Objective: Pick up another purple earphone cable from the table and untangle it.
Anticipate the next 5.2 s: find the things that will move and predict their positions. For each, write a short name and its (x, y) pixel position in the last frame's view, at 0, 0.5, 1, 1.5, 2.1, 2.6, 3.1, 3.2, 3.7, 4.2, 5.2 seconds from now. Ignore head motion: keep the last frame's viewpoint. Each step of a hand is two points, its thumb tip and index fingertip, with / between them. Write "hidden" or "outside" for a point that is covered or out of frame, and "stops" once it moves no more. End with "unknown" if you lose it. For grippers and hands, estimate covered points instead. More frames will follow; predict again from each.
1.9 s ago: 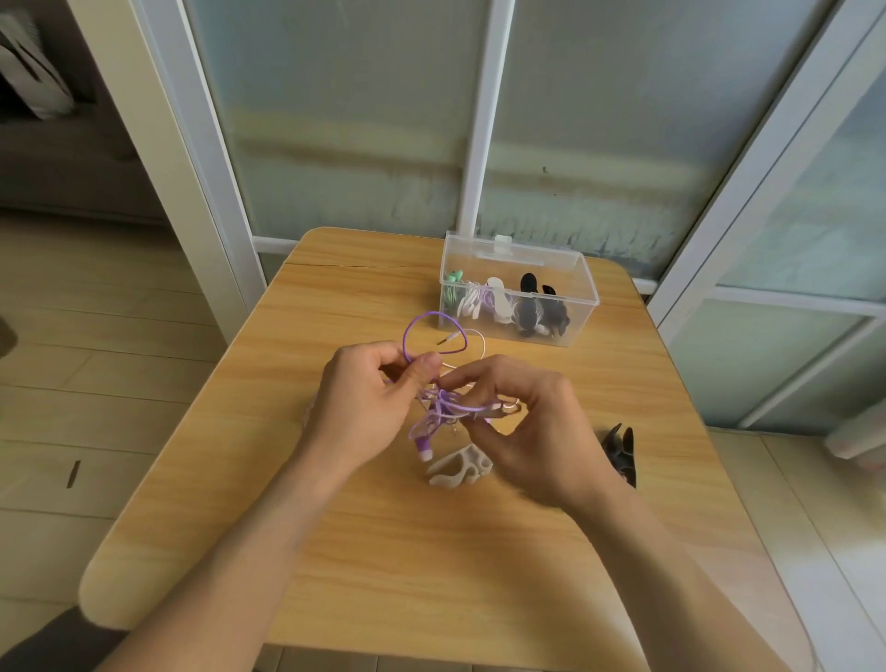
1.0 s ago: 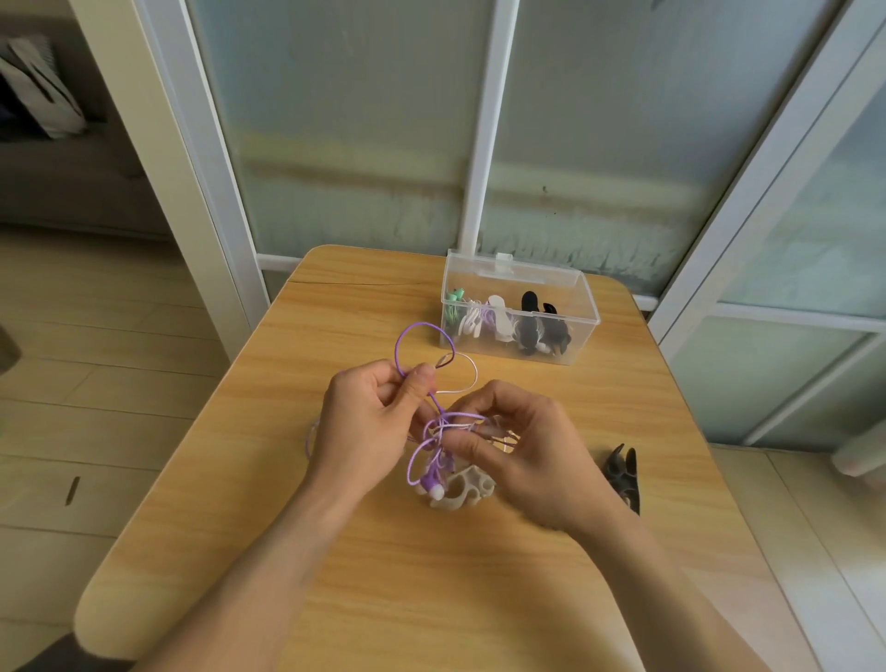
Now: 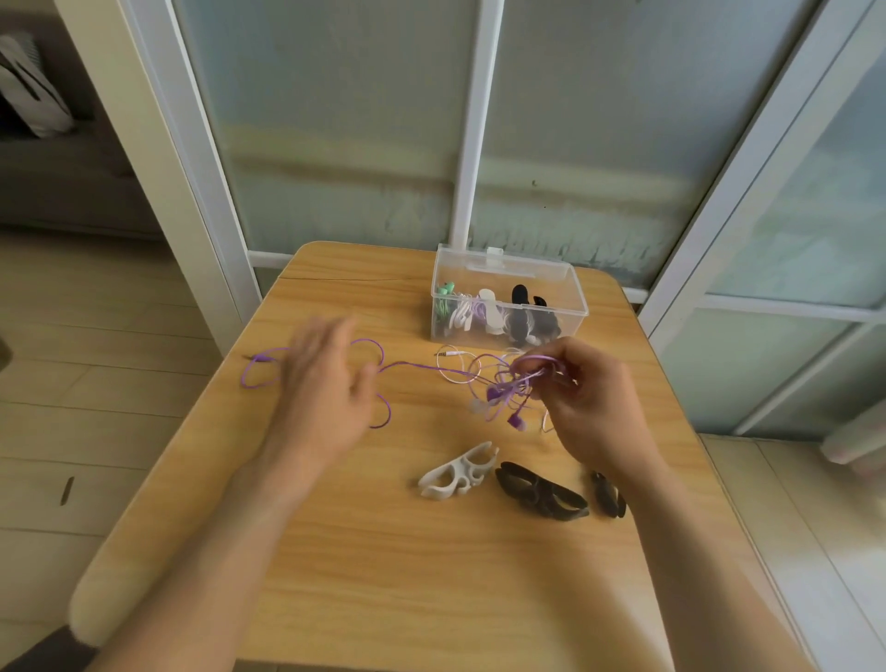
dark purple earphones: (415, 369) (463, 411) (455, 375) (417, 348) (463, 418) (439, 397) (421, 400) (422, 397) (423, 404) (414, 375) (329, 368)
light purple earphones: (515, 388) (531, 376) (505, 438) (531, 456) (500, 477) (486, 450) (469, 456) (469, 456) (473, 451) (463, 402) (521, 416)
white earphones: (468, 371) (483, 389) (454, 413) stops
left hand: (370, 362)/(350, 321) (450, 444)/(440, 435) (438, 367)/(445, 391) (313, 313)/(332, 338) (462, 416)/(465, 410) (413, 365)/(410, 390) (416, 363)/(404, 392) (413, 357)/(401, 384) (427, 364)/(419, 388) (390, 334)/(404, 360) (446, 401)/(438, 419)
right hand: (543, 377)/(519, 367) (541, 366)/(555, 352) (522, 403)/(512, 345) (497, 383)/(499, 397) (452, 423)/(479, 395) (472, 394)/(467, 389) (460, 415)/(428, 429) (462, 416)/(435, 432) (450, 427)/(423, 430) (465, 422)/(441, 413) (435, 418)/(428, 416)

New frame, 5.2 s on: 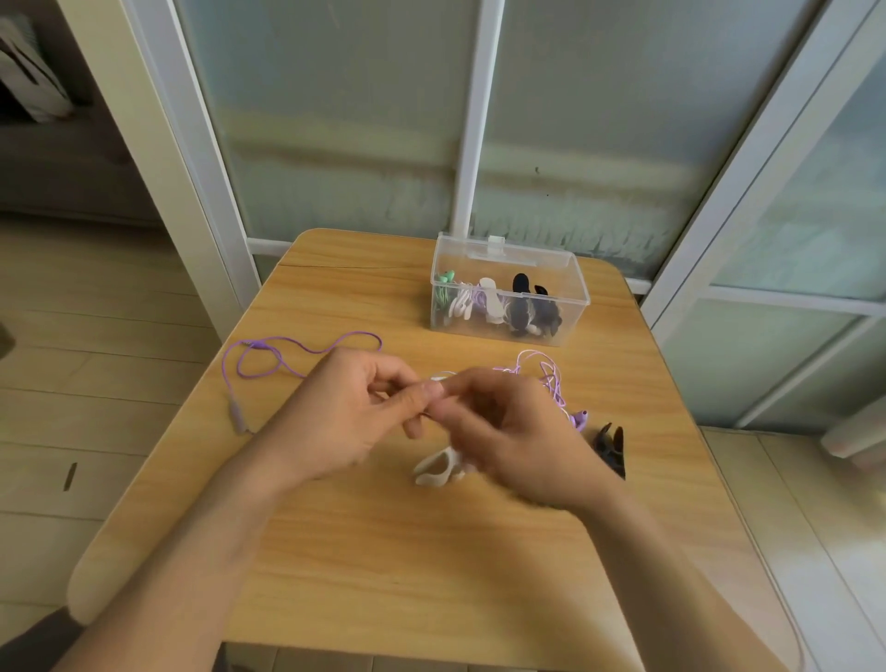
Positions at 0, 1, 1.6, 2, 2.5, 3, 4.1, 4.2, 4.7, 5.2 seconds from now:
dark purple earphones: (325, 353) (453, 403) (443, 363) (437, 423) (441, 434) (465, 401) (461, 407) (469, 399) (405, 389) (451, 402)
left hand: (443, 387)/(435, 407) (451, 391)/(439, 435) (362, 379)/(340, 416) (403, 399)/(406, 433) (473, 447)/(476, 461) (453, 413)/(447, 444) (442, 412)/(437, 449) (441, 413)/(440, 445) (417, 359)/(430, 354) (427, 411)/(440, 438)
right hand: (432, 405)/(425, 403) (468, 411)/(475, 343) (593, 308)/(571, 355) (588, 398)/(617, 430) (448, 429)/(446, 429) (514, 352)/(512, 340) (472, 394)/(483, 387) (494, 374)/(507, 369) (411, 435)/(402, 435) (490, 377)/(500, 386)

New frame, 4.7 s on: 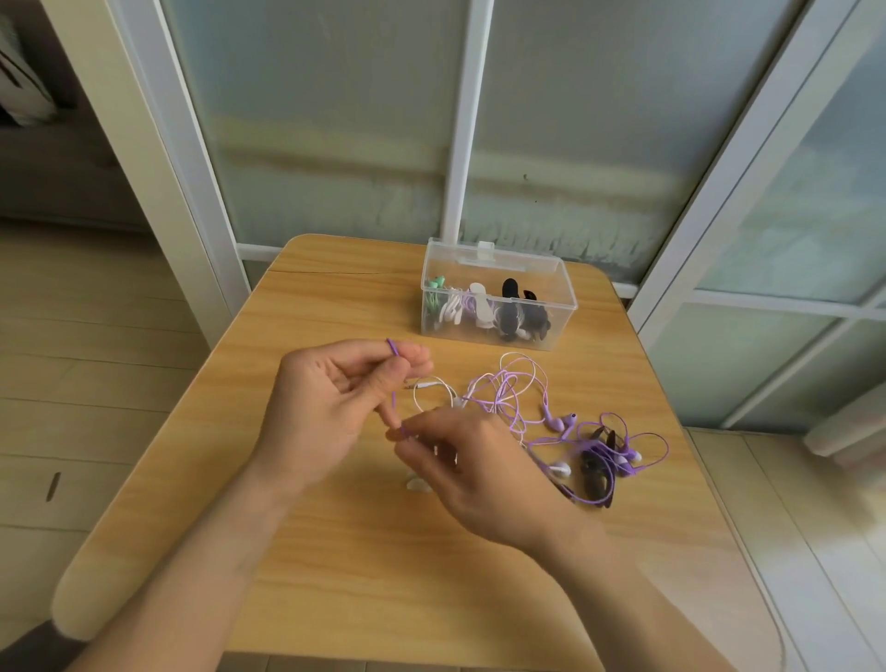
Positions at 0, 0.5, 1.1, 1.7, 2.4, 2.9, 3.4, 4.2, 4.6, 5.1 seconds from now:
dark purple earphones: (396, 395) (441, 406) (422, 377) (388, 350) (419, 384) (425, 363) (387, 347) (438, 433) (433, 382) (444, 370)
left hand: (407, 364)/(420, 359) (417, 416)/(431, 442) (425, 386)/(443, 392) (365, 340)/(391, 331) (411, 364)/(404, 393) (427, 377)/(448, 374) (377, 337)/(418, 343) (449, 452)/(431, 470) (423, 370)/(428, 398) (452, 406)/(463, 385)
right hand: (402, 440)/(393, 440) (479, 382)/(489, 391) (415, 432)/(411, 449) (449, 407)/(443, 426) (484, 374)/(482, 384) (429, 431)/(416, 434) (496, 376)/(492, 405) (472, 438)/(478, 419) (482, 391)/(479, 421) (449, 419)/(457, 450)

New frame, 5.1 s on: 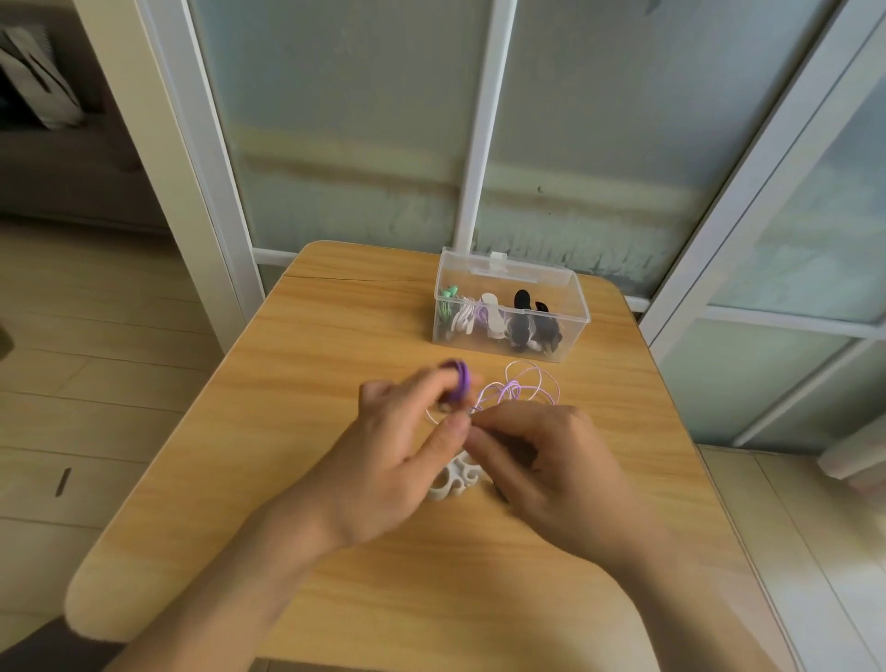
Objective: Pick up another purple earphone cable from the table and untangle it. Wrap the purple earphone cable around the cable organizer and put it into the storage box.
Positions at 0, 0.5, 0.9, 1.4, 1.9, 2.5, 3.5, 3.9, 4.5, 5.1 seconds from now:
dark purple earphones: (458, 380) (438, 409) (386, 333) (463, 412) (419, 397) (456, 410) (505, 396) (478, 418) (467, 432) (476, 464)
white cable organizer: (455, 477) (455, 477) (455, 477) (455, 477) (455, 477) (455, 477) (441, 443) (425, 448) (418, 441) (414, 452)
left hand: (466, 417)/(477, 396) (437, 390)/(407, 418) (397, 359)/(403, 310) (452, 405)/(451, 446) (400, 367)/(392, 404) (440, 372)/(446, 411) (462, 406)/(454, 445) (456, 420)/(447, 440) (448, 413)/(461, 421) (445, 387)/(455, 449)
right hand: (462, 429)/(469, 461) (504, 405)/(521, 422) (436, 444)/(419, 439) (508, 379)/(505, 400) (426, 418)/(412, 409) (465, 403)/(467, 435) (514, 386)/(504, 413) (486, 406)/(471, 409) (474, 421)/(456, 406) (475, 443)/(500, 492)

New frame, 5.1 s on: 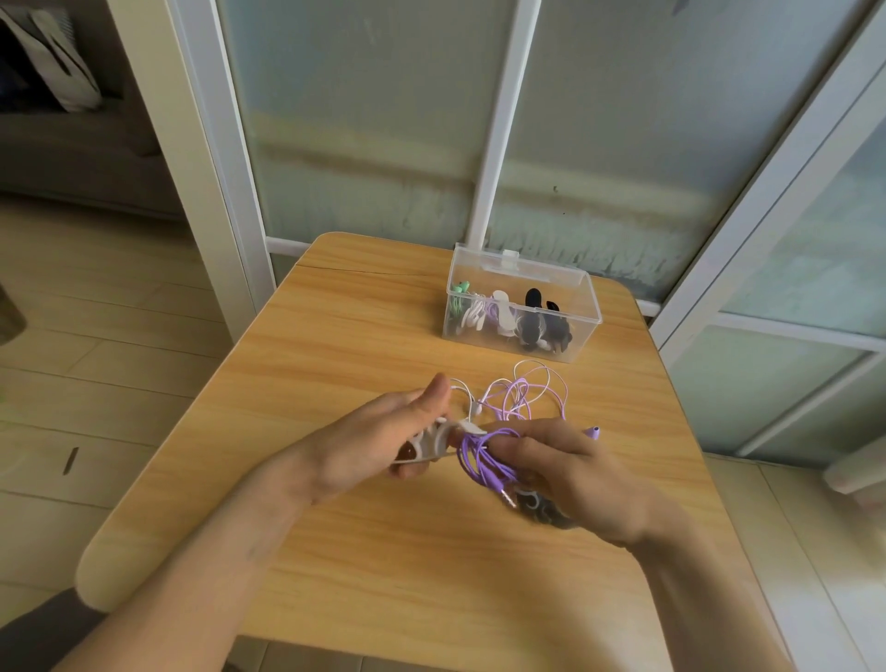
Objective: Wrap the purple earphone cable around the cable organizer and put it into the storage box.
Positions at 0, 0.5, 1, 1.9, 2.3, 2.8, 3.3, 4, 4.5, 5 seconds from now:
dark purple earphones: (485, 459) (479, 444) (469, 429) (469, 424) (472, 413) (472, 427) (463, 427) (451, 406) (437, 401) (435, 415)
white cable organizer: (432, 439) (455, 415) (452, 392) (471, 400) (445, 425) (453, 394) (422, 421) (426, 411) (428, 393) (429, 399)
left hand: (458, 379)/(464, 443) (477, 427)/(462, 436) (459, 400)/(463, 394) (500, 423)/(481, 398) (466, 419)/(479, 398) (445, 426)/(471, 393) (455, 432)/(456, 420) (467, 403)/(460, 418) (454, 382)/(449, 378) (460, 389)/(468, 401)
right hand: (485, 437)/(507, 487) (490, 431)/(485, 472) (472, 408)/(451, 428) (451, 435)/(445, 451) (475, 424)/(481, 412) (470, 435)/(477, 428) (468, 445)/(467, 435) (467, 407)/(453, 387) (461, 400)/(477, 379) (470, 402)/(459, 366)

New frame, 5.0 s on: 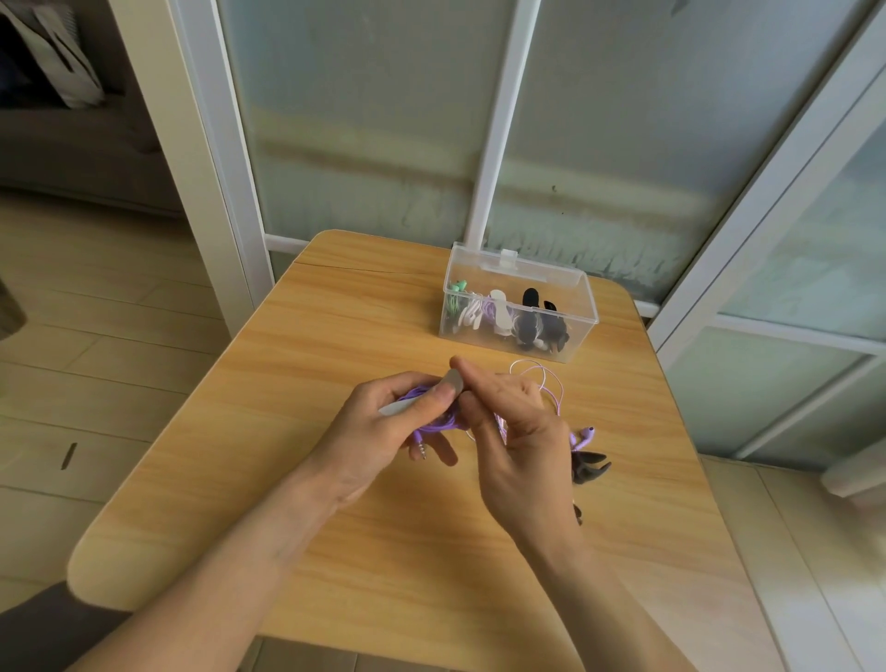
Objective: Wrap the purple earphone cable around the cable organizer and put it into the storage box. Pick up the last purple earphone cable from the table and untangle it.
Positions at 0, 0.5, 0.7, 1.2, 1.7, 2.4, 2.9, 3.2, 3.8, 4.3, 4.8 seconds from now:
dark purple earphones: (429, 413) (415, 388) (420, 394) (518, 253) (495, 293) stops
light purple earphones: (556, 409) (556, 409) (556, 409) (556, 409) (556, 409) (556, 409) (489, 406) (434, 377) (421, 431) (394, 440) (414, 438)
white earphones: (462, 398) (462, 398) (462, 398) (462, 398) (462, 398) (462, 398) (460, 422) (405, 381) (432, 414) (414, 477) (388, 447)
white cable organizer: (422, 396) (416, 390) (421, 403) (511, 258) (487, 290) (487, 299) stops
black cable organizer: hidden hidden (550, 503) (550, 503) (550, 503) (528, 497) (520, 502) (526, 474) (535, 470) (544, 466) (544, 466)
black cable organizer: (588, 467) (588, 467) (588, 467) (588, 467) (588, 467) (552, 465) (551, 471) (554, 462) (531, 446) stops
left hand: (454, 387)/(461, 400) (448, 379)/(444, 370) (451, 388)/(446, 381) (415, 366)/(417, 348) (425, 376)/(428, 364) (474, 463)/(529, 411) (458, 441)/(438, 448) (385, 372)/(374, 394) (406, 410)/(420, 416) (320, 340)/(338, 347) (379, 359)/(357, 329)
right hand: (463, 400)/(452, 364) (457, 392)/(448, 372) (452, 391)/(445, 384) (528, 229)/(522, 228) (484, 262)/(497, 285) (514, 512)/(522, 445) (523, 526)/(522, 472) (520, 500)/(517, 462) (446, 452)/(456, 381) (519, 417)/(517, 429) (558, 385)/(545, 396)

